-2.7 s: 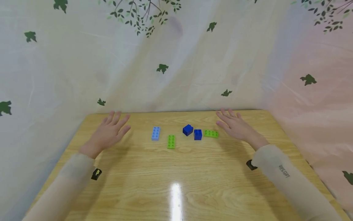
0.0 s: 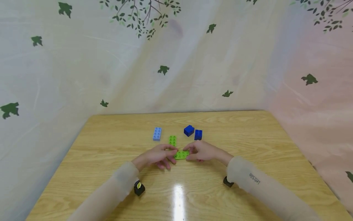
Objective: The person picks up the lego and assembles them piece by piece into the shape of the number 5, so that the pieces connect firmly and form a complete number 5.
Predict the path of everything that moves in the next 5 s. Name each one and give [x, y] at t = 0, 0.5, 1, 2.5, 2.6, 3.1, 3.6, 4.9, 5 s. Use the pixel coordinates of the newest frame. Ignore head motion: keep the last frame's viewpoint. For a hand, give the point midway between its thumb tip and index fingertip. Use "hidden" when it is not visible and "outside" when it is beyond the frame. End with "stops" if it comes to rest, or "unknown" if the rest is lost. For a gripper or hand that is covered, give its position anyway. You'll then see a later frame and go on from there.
dark blue square lego brick: [199, 134] [199, 134] [199, 134] [199, 134] [199, 134] [198, 134] [197, 136] [184, 152] [184, 152]
right hand: [185, 155] [185, 155] [184, 155] [200, 130] [199, 130] [198, 132] [197, 135] [183, 152] [183, 151]

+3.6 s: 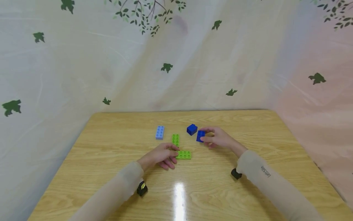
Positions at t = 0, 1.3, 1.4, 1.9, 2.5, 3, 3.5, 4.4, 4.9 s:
dark blue square lego brick: [201, 136] [187, 151] stops
right hand: [201, 135] [186, 151] stops

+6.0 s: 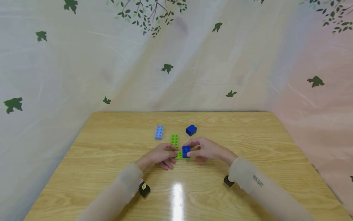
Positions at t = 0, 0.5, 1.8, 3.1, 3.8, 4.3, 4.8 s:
light blue rectangular lego piece: [159, 133] [159, 133] [160, 132] [160, 132] [168, 136] [176, 136] [180, 139]
left hand: [179, 152] [174, 142] [162, 131] [160, 132] [165, 135] [170, 134] [175, 137]

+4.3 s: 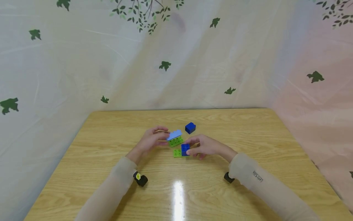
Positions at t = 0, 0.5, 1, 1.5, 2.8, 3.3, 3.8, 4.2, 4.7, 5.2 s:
light blue rectangular lego piece: [174, 135] [179, 138] [182, 142] [182, 145] stops
left hand: [169, 133] [173, 135] [177, 139] [178, 141] [178, 144] [178, 144] [177, 144] [177, 145] stops

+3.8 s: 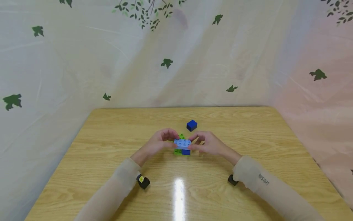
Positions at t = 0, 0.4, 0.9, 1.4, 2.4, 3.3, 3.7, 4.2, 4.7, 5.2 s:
dark blue square lego brick: [186, 152] [186, 152] [186, 152] [186, 152] [193, 155] stops
left hand: [178, 141] [179, 142] [180, 142] [181, 144] [187, 144] [189, 128] [190, 122] [193, 127] stops

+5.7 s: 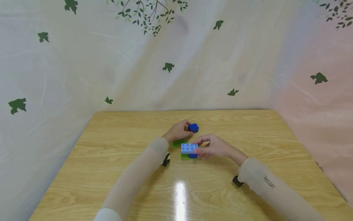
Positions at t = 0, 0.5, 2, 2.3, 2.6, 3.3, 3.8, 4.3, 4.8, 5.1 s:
dark blue square lego brick: [194, 128] [191, 124] [177, 130] [179, 137] [183, 141] [185, 144] stops
left hand: [193, 130] [190, 126] [179, 135] [182, 141] [184, 145] [188, 145] stops

